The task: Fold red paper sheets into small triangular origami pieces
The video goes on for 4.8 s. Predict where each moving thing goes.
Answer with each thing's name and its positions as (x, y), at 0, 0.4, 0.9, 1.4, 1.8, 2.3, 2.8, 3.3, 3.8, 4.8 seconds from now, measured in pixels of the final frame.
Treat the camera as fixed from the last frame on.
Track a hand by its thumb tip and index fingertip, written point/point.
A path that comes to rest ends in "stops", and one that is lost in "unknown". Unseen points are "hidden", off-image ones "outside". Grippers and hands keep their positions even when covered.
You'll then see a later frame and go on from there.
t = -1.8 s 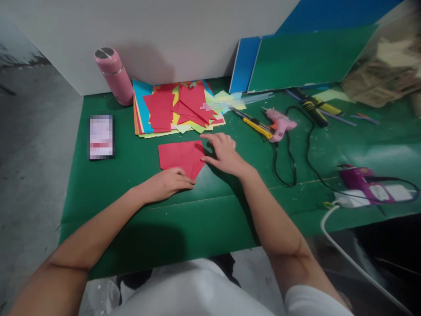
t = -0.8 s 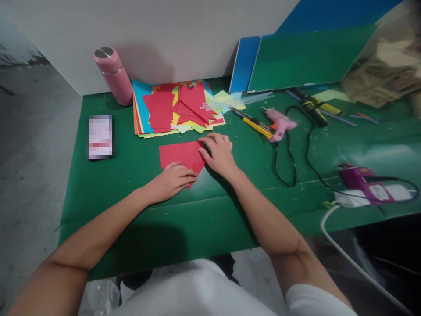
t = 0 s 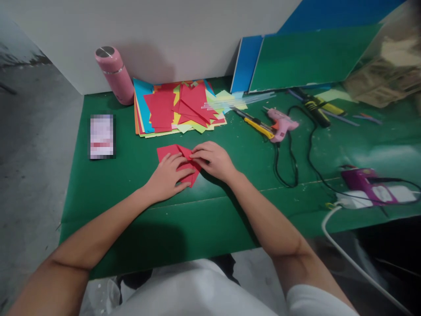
left hand: (190, 182)/(193, 171) (189, 182)/(183, 151) (190, 184)/(184, 153) (190, 183)/(185, 153) (189, 182)/(184, 153) (189, 182)/(185, 154) (188, 182)/(185, 158) (188, 183)/(184, 159) (188, 183)/(185, 159) (174, 156)/(166, 141)
right hand: (193, 157)/(189, 160) (190, 161)/(185, 163) (192, 164)/(185, 163) (192, 165)/(185, 162) (192, 165)/(185, 163) (192, 164)/(185, 162) (187, 160)/(185, 162) (202, 154)/(205, 160) (209, 150)/(199, 148) (192, 162)/(182, 159)

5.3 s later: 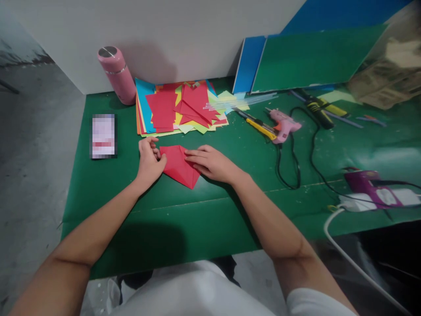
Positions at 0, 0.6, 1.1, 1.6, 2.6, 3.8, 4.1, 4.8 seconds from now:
red origami paper sheet: (180, 165) (184, 168) (185, 168) (185, 168) (189, 174) stops
left hand: (162, 155)/(157, 142) (176, 158)/(179, 159) (181, 165)/(184, 164) (180, 162)/(181, 158) (183, 171)/(188, 167) stops
right hand: (193, 164)/(183, 161) (194, 167)/(185, 162) (194, 167)/(184, 162) (193, 167)/(184, 162) (195, 172)/(188, 167) stops

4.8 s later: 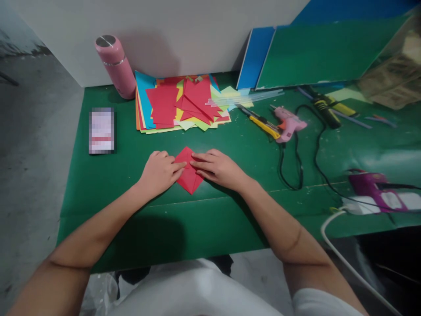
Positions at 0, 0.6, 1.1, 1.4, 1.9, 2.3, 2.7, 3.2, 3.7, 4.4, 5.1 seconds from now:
left hand: (184, 168)/(185, 165) (187, 164)/(190, 159) (188, 167)/(189, 165) (188, 167)/(189, 166) (188, 167)/(188, 166) (188, 168)/(192, 155) stops
right hand: (197, 170)/(189, 165) (198, 159)/(196, 152) (206, 153)/(199, 153) (203, 159)/(198, 159) (204, 160)/(197, 161) (204, 160)/(197, 161) (205, 160)/(197, 162) (205, 161)/(197, 162) (207, 161)/(198, 161) (208, 159)/(196, 156) (215, 154)/(207, 153)

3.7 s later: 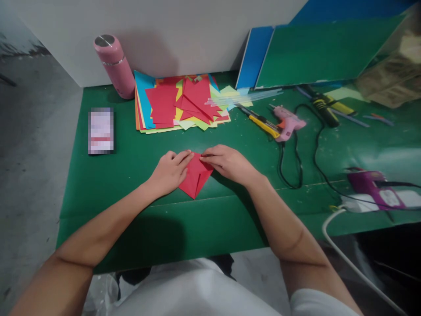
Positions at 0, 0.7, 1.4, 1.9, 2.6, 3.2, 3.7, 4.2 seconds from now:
red origami paper sheet: (195, 174) (195, 174) (195, 173) (194, 175) (192, 177) (187, 173) stops
left hand: (186, 167)/(193, 155) (186, 166)/(193, 154) (186, 167)/(194, 155) (186, 167)/(190, 155) (188, 170)/(193, 159) (173, 154)/(175, 144) (170, 153)/(170, 141) (175, 154)/(171, 145)
right hand: (207, 161)/(198, 160) (208, 158)/(196, 156) (215, 153)/(207, 152) (202, 161)/(194, 153) (200, 163)/(193, 168) (200, 163)/(189, 151) (201, 164)/(188, 151) (203, 164)/(189, 154)

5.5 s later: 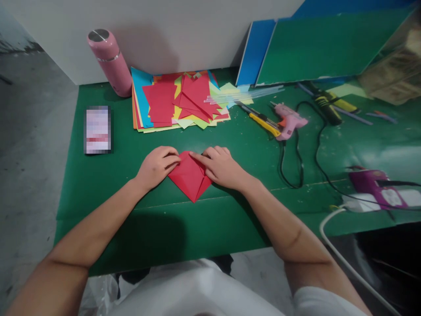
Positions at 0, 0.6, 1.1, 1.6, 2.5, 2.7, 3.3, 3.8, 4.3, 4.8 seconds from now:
left hand: (179, 161)/(182, 163) (178, 165)/(179, 168) (177, 165)/(177, 168) (176, 164)/(177, 168) (175, 165)/(177, 167) (175, 164)/(179, 165) (178, 156)/(170, 164) (180, 161)/(172, 162) (187, 179)/(185, 168) (187, 178)/(180, 169)

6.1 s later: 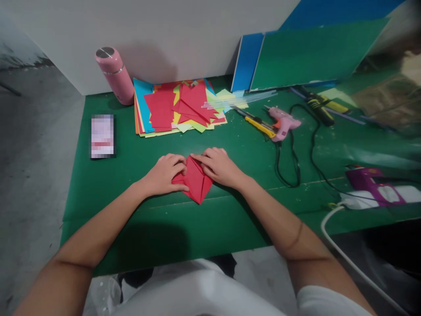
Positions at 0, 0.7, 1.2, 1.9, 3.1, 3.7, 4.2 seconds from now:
red origami paper sheet: (194, 178) (195, 178) (196, 177) (192, 162) (192, 170) (194, 170) (192, 165)
left hand: (191, 191)/(184, 176) (190, 188)/(185, 183) (191, 186)/(184, 176) (179, 160)/(172, 161) (189, 177)/(190, 163) (193, 193)/(190, 163) (191, 186)/(189, 166)
right hand: (203, 164)/(190, 155) (201, 164)/(190, 156) (201, 164)/(194, 157) (204, 159)/(198, 156) (204, 165)/(196, 165) (213, 168)/(210, 170) (206, 171)/(203, 169)

